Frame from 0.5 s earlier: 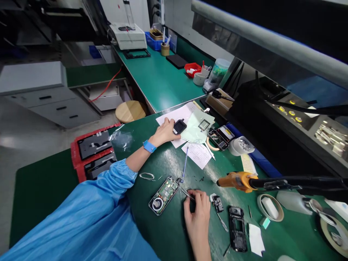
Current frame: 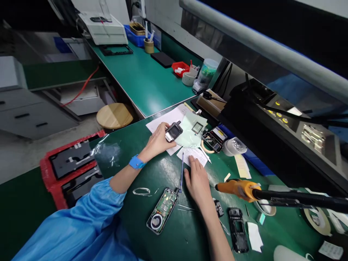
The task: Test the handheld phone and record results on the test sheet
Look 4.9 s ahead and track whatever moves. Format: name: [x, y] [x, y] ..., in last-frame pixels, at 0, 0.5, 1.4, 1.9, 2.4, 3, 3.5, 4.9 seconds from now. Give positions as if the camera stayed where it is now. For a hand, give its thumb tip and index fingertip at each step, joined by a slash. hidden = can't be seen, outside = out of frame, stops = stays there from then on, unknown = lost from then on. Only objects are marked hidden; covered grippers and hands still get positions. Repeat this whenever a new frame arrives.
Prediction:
black handheld phone with antenna: [173, 132] [181, 141] [180, 140] [174, 135] [177, 134] [179, 133] [176, 133] [176, 132]
white pen: [206, 154] [202, 153] [212, 163] [212, 163] [211, 164] [208, 166] [204, 166] [207, 164]
left hand: [174, 143]/[171, 129] [186, 147]/[185, 140] [185, 146]/[181, 140] [181, 138]/[177, 132] [180, 136]/[178, 126] [184, 142]/[179, 126] [182, 142]/[177, 125] [181, 141]/[177, 124]
right hand: [187, 168]/[186, 156] [204, 158]/[200, 156] [202, 153]/[207, 157] [205, 153]/[207, 154] [206, 153]/[202, 157] [205, 152]/[200, 158] [201, 150]/[198, 157] [199, 151]/[203, 160]

